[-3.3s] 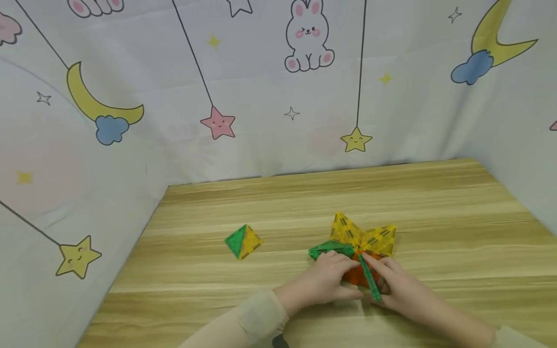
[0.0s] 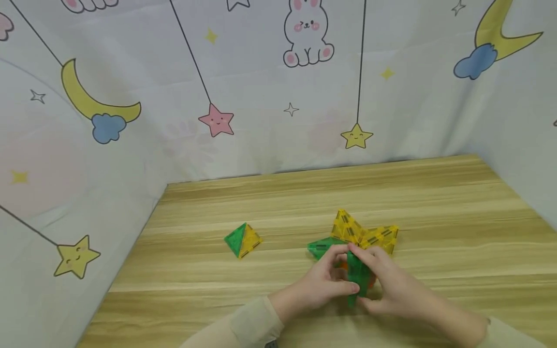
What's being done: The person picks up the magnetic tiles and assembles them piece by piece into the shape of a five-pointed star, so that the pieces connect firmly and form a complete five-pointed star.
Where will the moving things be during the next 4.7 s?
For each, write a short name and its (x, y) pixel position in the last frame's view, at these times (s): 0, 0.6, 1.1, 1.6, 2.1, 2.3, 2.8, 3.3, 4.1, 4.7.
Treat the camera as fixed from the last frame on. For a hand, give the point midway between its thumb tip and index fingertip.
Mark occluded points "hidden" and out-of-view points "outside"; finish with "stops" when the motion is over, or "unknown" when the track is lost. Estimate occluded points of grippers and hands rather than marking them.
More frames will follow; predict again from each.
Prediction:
star-shaped magnetic tile assembly: (357, 241) (357, 241) (357, 241) (357, 241) (357, 241) (357, 241) (357, 245) (349, 242) (333, 236) (323, 230)
green magnetic tile pair: (358, 275) (353, 270) (364, 274) (355, 272) (354, 274) (355, 278) (353, 277) (347, 273) (333, 264) (324, 255)
left hand: (351, 265) (341, 257) (348, 257) (348, 255) (347, 259) (347, 260) (346, 263) (340, 260) (327, 251) (317, 242)
right hand: (346, 270) (354, 260) (358, 265) (356, 264) (355, 269) (356, 270) (354, 270) (345, 263) (331, 253) (322, 243)

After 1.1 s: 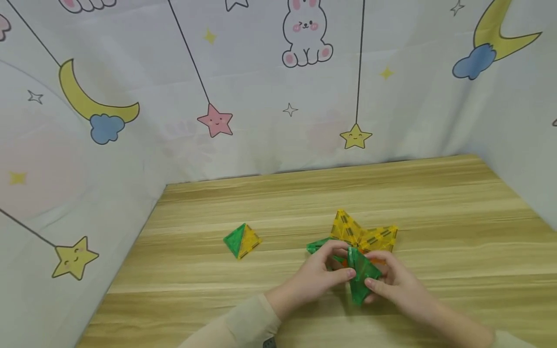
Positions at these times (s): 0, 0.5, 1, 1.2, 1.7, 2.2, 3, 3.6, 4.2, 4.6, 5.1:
star-shaped magnetic tile assembly: (356, 243) (356, 243) (356, 243) (356, 243) (356, 245) (348, 243) (333, 237) (322, 231) stops
green magnetic tile pair: (363, 275) (355, 272) (354, 275) (354, 278) (353, 277) (346, 273) (332, 264) (323, 256) stops
left hand: (347, 258) (348, 255) (346, 259) (346, 261) (345, 263) (339, 261) (326, 252) (317, 243) (302, 239) (267, 230) (243, 235)
right hand: (357, 265) (355, 265) (355, 269) (355, 271) (353, 270) (345, 264) (330, 253) (321, 243) (331, 243) (341, 240) (350, 241)

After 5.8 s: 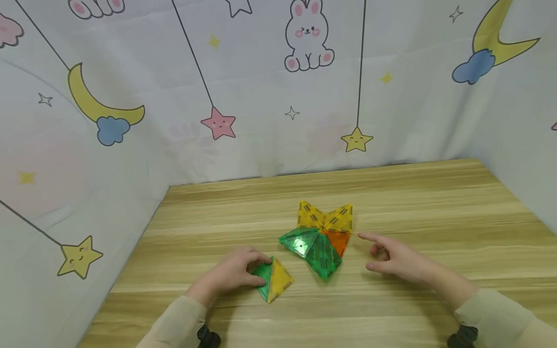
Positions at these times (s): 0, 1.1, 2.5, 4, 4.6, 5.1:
green and yellow magnetic tile pair: (272, 279) (331, 312) (341, 313) (332, 257) (331, 231) (336, 227)
left hand: (265, 271) (317, 302) (321, 306) (312, 246) (311, 227) (317, 229)
right hand: (355, 247) (353, 292) (350, 306) (344, 246) (345, 230) (345, 228)

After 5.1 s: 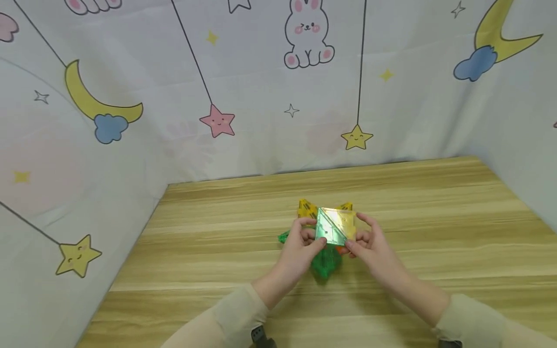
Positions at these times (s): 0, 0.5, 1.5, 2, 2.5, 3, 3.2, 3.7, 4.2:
star-shaped magnetic tile assembly: (313, 222) (313, 222) (313, 222) (313, 222) (324, 236) (321, 236) (319, 237) (316, 239) (311, 241)
green and yellow magnetic tile pair: (336, 226) (344, 231) (347, 238) (348, 241) (346, 242) (345, 243) stops
left hand: (316, 228) (323, 225) (332, 234) (330, 234) (305, 231) (290, 234) (289, 235) (286, 239) (285, 242)
right hand: (345, 226) (354, 228) (356, 235) (351, 238) (350, 238) (348, 240) (347, 239) stops

